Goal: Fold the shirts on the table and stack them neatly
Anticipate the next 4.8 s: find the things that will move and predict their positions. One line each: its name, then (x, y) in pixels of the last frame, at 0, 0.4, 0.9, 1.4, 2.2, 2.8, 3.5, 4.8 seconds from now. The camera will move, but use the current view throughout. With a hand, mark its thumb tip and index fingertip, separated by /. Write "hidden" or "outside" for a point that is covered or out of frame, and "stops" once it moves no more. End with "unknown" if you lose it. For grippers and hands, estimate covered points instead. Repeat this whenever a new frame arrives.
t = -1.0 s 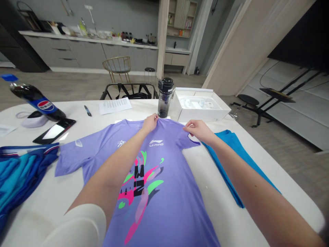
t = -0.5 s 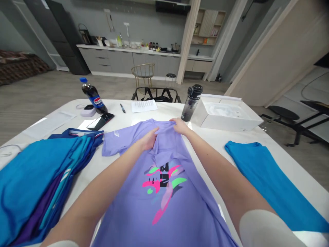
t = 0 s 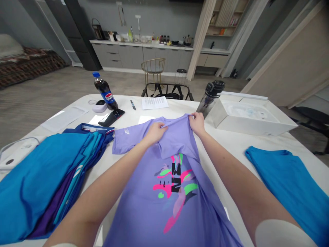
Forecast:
lavender printed T-shirt: (170, 180) (166, 181) (167, 186) (166, 202) (163, 246) (157, 244) outside (161, 194)
right hand: (190, 116)/(189, 117) (178, 125)/(180, 120) (178, 138)/(180, 131) (194, 192)/(197, 181) outside outside outside (149, 144)/(147, 141)

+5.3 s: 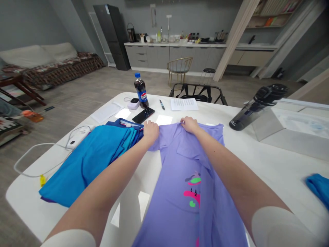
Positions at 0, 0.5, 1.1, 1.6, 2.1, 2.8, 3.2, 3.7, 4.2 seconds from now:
lavender printed T-shirt: (189, 184) (196, 187) (198, 188) (197, 190) (197, 201) (205, 219) (207, 237) outside outside
left hand: (157, 128)/(156, 129) (213, 128)/(208, 133) (197, 130)/(196, 129) (187, 121)/(186, 119) (204, 154)/(202, 144) (200, 195)/(192, 183) (183, 232)/(172, 216) outside outside
right hand: (182, 124)/(181, 123) (197, 119)/(195, 116) (221, 151)/(223, 152) (223, 134)/(223, 133) (210, 155)/(210, 145) (217, 155)/(217, 147) (198, 200)/(185, 183) (192, 220)/(184, 211) outside/(203, 235)

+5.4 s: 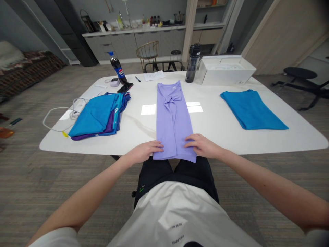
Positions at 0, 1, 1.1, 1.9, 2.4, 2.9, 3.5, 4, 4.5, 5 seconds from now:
lavender printed T-shirt: (173, 120) (173, 99) (173, 100) (172, 93) (172, 93) (172, 96) stops
left hand: (151, 152)/(164, 153) (165, 100)/(166, 101) (166, 103)/(166, 103) (162, 81)/(162, 82) (160, 80)/(160, 78) (170, 87)/(167, 85) (173, 98)/(172, 94) (173, 103)/(172, 98) (170, 113)/(167, 106) (159, 110)/(155, 111)
right hand: (194, 147)/(184, 149) (181, 100)/(182, 103) (180, 102)/(182, 104) (182, 80)/(182, 83) (180, 79)/(181, 78) (171, 87)/(173, 85) (173, 90)/(173, 89) (175, 102)/(176, 98) (178, 112)/(180, 106) (187, 108)/(190, 110)

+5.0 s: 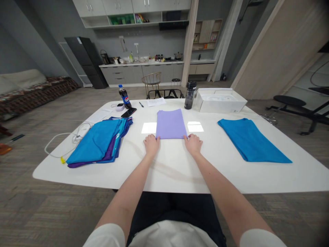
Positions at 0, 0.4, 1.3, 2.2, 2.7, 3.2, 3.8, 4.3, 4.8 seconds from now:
lavender printed T-shirt: (171, 124) (171, 125) (173, 153) (194, 156) (297, 145) (258, 142) (248, 140) stops
left hand: (159, 137)/(155, 138) (159, 138)/(157, 141) (159, 139)/(154, 134) (184, 132)/(184, 130) (255, 121)/(253, 118) (224, 133)/(221, 127) (169, 140)/(171, 138) (100, 136)/(100, 134) (106, 135)/(109, 135)
right hand: (186, 136)/(189, 137) (186, 137)/(188, 140) (186, 138)/(190, 138) (216, 141)/(217, 145) outside (250, 136)/(252, 131) (177, 139)/(176, 140) (129, 144)/(129, 146) (132, 144)/(131, 139)

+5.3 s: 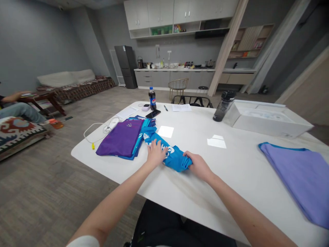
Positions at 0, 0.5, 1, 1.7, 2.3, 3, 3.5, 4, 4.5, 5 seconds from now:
blue T-shirt with white logos: (170, 152) (201, 157) (212, 165) (207, 171) (195, 172) (193, 168) (195, 170) (186, 162) (187, 161) (194, 162)
left hand: (168, 148)/(163, 142) (205, 142)/(201, 136) (220, 151)/(215, 142) (210, 141)/(210, 144) (189, 148)/(195, 143) (174, 130)/(173, 130) (199, 143)/(199, 143) (148, 131)/(145, 130) (169, 146)/(165, 140) (174, 146)/(168, 137)
right hand: (190, 165)/(183, 160) (223, 194)/(217, 186) (221, 212)/(216, 205) (218, 185)/(217, 182) (208, 178)/(209, 179) (201, 152)/(205, 146) (202, 153)/(200, 150) (188, 138)/(190, 137) (192, 136)/(192, 136) (250, 151)/(253, 145)

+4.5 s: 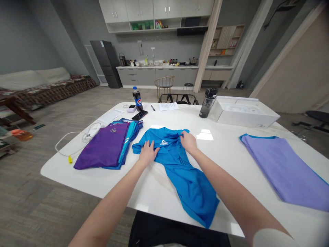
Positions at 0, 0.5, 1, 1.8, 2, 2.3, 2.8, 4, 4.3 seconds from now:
blue T-shirt with white logos: (177, 161) (185, 161) (184, 161) (186, 151) (185, 150) (188, 150) (188, 150) (185, 152) (183, 154)
left hand: (159, 148)/(154, 142) (164, 147)/(157, 138) (166, 136)/(163, 131) (169, 122)/(167, 119) (170, 120)/(168, 117) (175, 126)/(177, 122) (179, 135)/(175, 129) (167, 185)/(176, 190) (156, 193)/(166, 198)
right hand: (181, 136)/(181, 134) (234, 143)/(236, 138) (198, 140)/(202, 135) (198, 126)/(203, 123) (198, 125)/(203, 122) (197, 124)/(203, 122) (201, 122)/(203, 120) (198, 182)/(196, 176) (199, 179)/(196, 174)

